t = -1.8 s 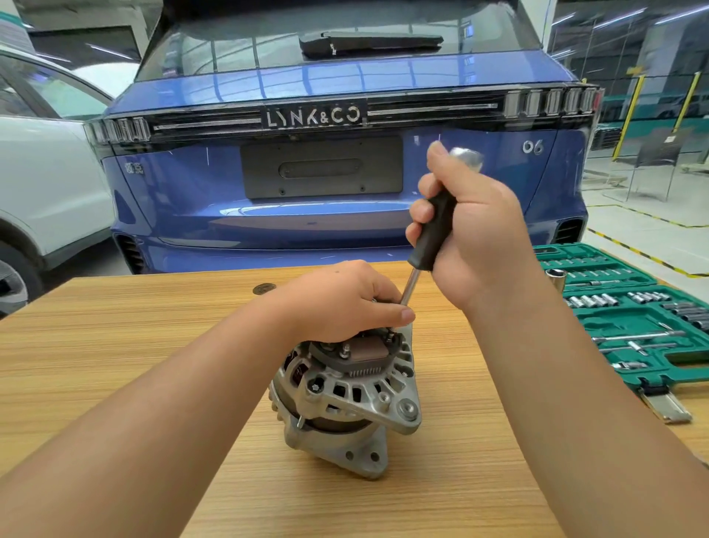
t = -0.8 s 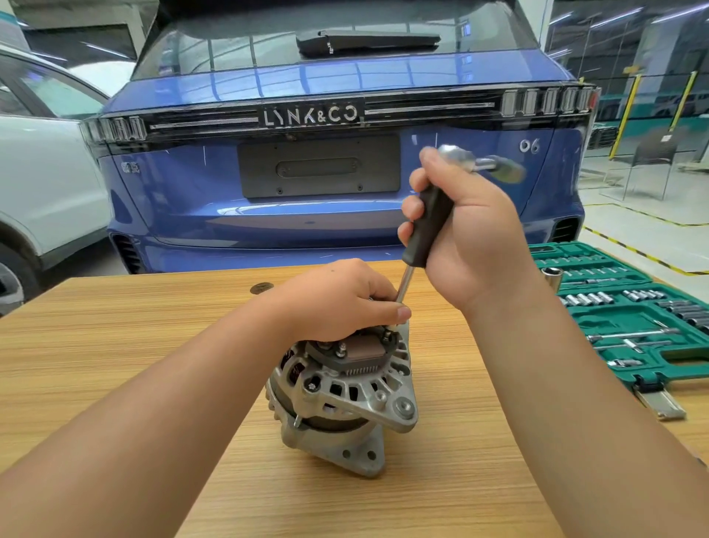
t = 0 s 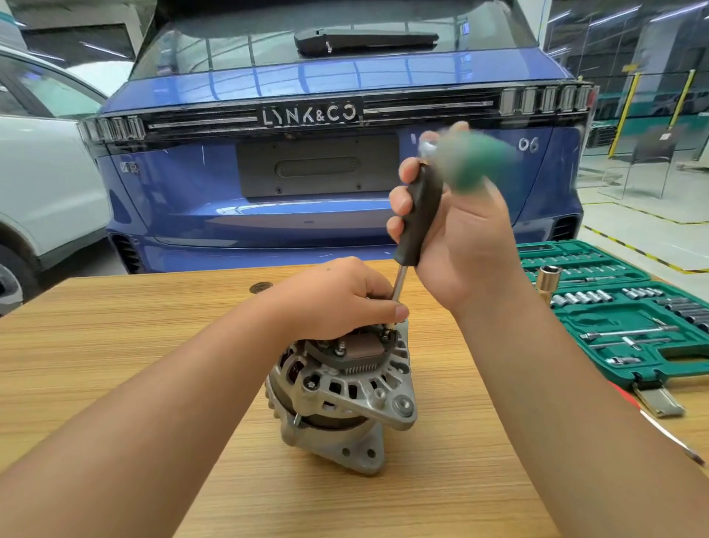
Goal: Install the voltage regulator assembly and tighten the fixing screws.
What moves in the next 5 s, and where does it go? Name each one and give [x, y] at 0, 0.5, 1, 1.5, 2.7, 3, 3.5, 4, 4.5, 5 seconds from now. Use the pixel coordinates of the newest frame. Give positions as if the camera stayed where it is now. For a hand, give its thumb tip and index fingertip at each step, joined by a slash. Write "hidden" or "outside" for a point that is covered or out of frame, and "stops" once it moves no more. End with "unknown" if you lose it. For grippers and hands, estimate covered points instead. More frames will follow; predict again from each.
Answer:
ratchet wrench with black-handled socket driver: [427, 189] [420, 208] [420, 188] [413, 210] [424, 185] [425, 186] [417, 211] [422, 187] [417, 210] [422, 189]
right hand: [445, 134]/[416, 152] [408, 167]/[421, 119] [441, 136]/[401, 146] [398, 173]/[410, 121] [451, 164]/[417, 119] [434, 139]/[409, 143] [408, 174]/[417, 118] [438, 141]/[411, 124] [406, 167]/[418, 118] [453, 136]/[402, 133]

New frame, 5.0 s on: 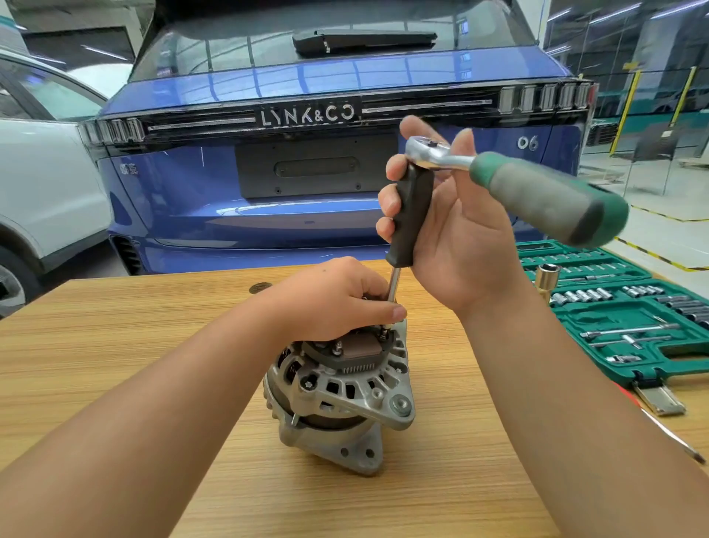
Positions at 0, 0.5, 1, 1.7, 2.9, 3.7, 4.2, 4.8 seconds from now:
ratchet wrench with black-handled socket driver: [418, 187] [411, 209] [418, 187] [417, 210] [417, 186] [411, 215] [417, 190] [413, 213]
right hand: [448, 134]/[397, 131] [397, 164]/[414, 119] [452, 142]/[409, 119] [410, 170]/[417, 117] [444, 161]/[410, 119] [398, 164]/[415, 111] [452, 139]/[398, 144] [400, 165]/[416, 114]

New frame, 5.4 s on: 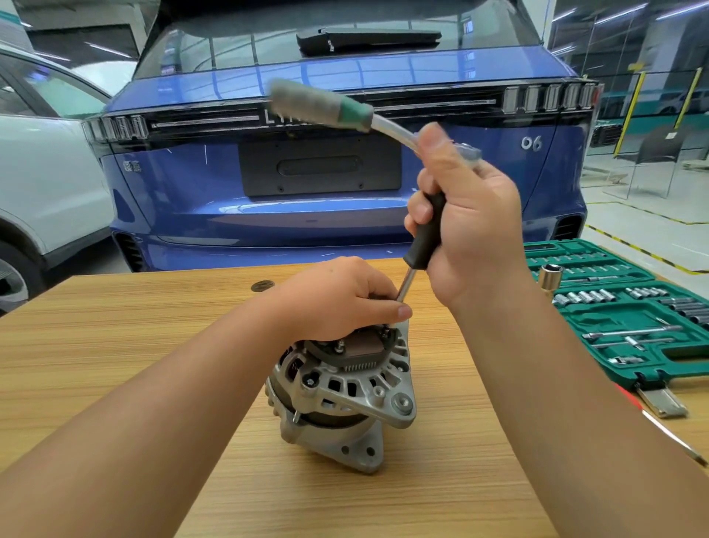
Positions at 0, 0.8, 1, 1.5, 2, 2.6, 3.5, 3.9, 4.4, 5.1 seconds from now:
ratchet wrench with black-handled socket driver: [433, 211] [422, 187] [434, 198] [413, 204] [416, 190] [419, 194] [429, 204] [419, 208] [425, 211] [424, 182]
left hand: [409, 306]/[385, 322] [403, 306]/[375, 316] [407, 304]/[382, 317] [403, 305]/[365, 315] stops
right hand: [422, 139]/[421, 166] [462, 136]/[409, 120] [431, 133]/[421, 158] [404, 170]/[412, 107] [436, 127]/[398, 131] [417, 170]/[416, 109] [412, 159]/[405, 135] [412, 165]/[421, 118] [432, 135]/[410, 146] [448, 159]/[414, 114]

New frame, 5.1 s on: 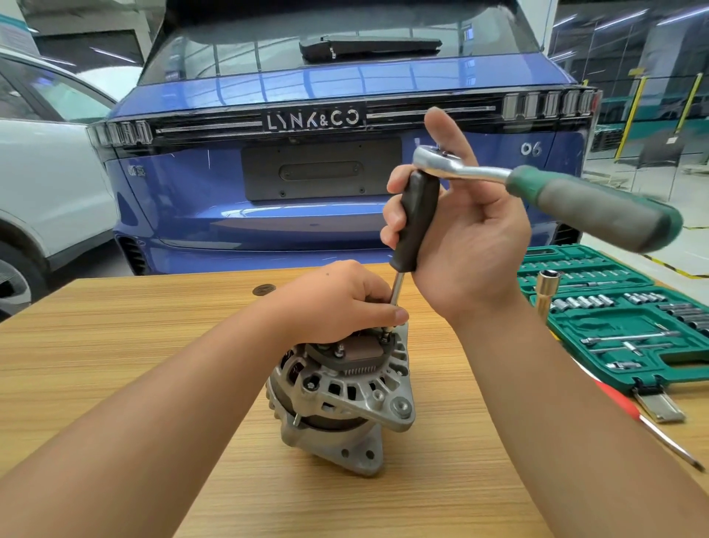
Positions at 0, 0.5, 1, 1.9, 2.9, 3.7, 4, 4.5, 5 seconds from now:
ratchet wrench with black-handled socket driver: [422, 191] [431, 219] [414, 218] [420, 214] [431, 205] [422, 194] [426, 194] [432, 211] [429, 212]
left hand: [404, 309]/[369, 317] [407, 310]/[376, 320] [405, 311]/[370, 323] [407, 309]/[374, 316] [407, 308]/[374, 323] [404, 311]/[373, 322] [405, 311]/[375, 320] [409, 310]/[382, 325] [410, 297]/[385, 319]
right hand: [446, 169]/[412, 125] [417, 151]/[421, 173] [407, 174]/[416, 128] [404, 170]/[423, 130] [415, 166]/[419, 147] [460, 154]/[401, 134] [459, 148]/[401, 153] [420, 164]/[431, 149] [431, 151]/[434, 151]

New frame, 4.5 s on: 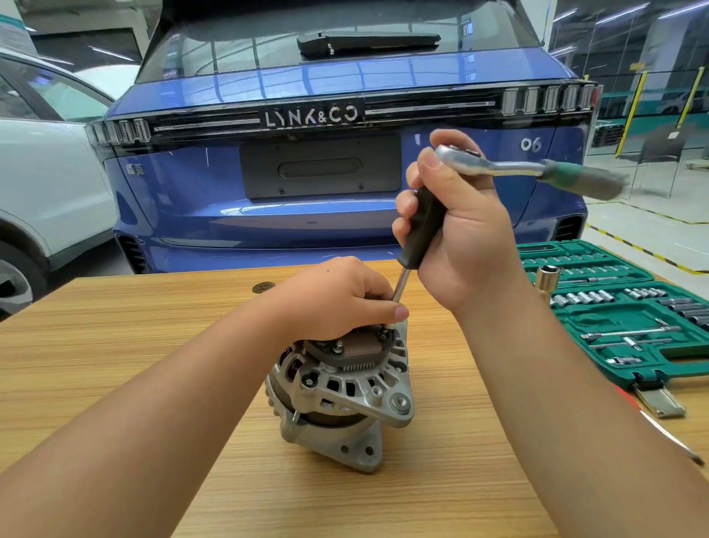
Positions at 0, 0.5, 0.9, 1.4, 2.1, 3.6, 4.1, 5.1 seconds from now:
ratchet wrench with black-handled socket driver: [429, 206] [426, 207] [441, 193] [444, 188] [454, 184] [463, 178] [431, 183] [425, 168]
silver alternator with voltage regulator: [341, 383] [341, 381] [342, 378] [340, 376] [340, 376] [350, 384] [357, 393] [350, 391]
left hand: [407, 306]/[380, 322] [408, 293]/[383, 316] [386, 242]/[392, 301] [383, 234]/[393, 277] [351, 238]/[363, 279] [328, 246]/[336, 263] [391, 292]/[393, 331] [386, 308]/[377, 337]
right hand: [417, 158]/[428, 144] [428, 145]/[430, 145] [449, 124]/[447, 131] [452, 114]/[453, 121] [492, 138]/[448, 160] [489, 132]/[452, 150] [431, 121]/[436, 102] [413, 93]/[394, 108]

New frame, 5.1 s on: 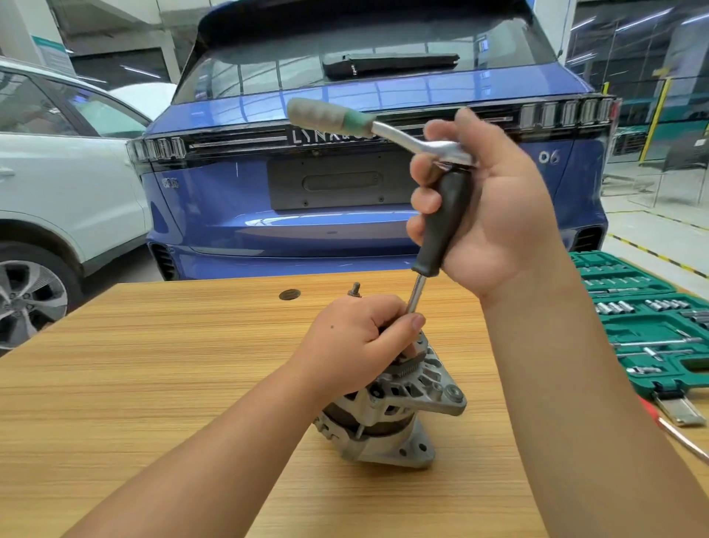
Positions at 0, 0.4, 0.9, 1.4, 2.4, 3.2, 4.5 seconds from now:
ratchet wrench with black-handled socket driver: [453, 192] [448, 191] [444, 191] [438, 188] [439, 190] [439, 187] [456, 187]
silver alternator with voltage regulator: [382, 390] [383, 391] [385, 393] [384, 395] [385, 389] [393, 359] [392, 360]
left hand: [415, 315]/[406, 342] [414, 315]/[410, 347] [413, 315]/[405, 346] [412, 316]/[402, 349] [412, 314]/[406, 344] [413, 289]/[410, 316] [418, 289]/[418, 318]
right hand: [443, 129]/[426, 142] [470, 141]/[440, 152] [473, 166]/[441, 115] [461, 148]/[430, 119] [455, 143]/[403, 153] [446, 149]/[444, 120] [472, 139]/[459, 149]

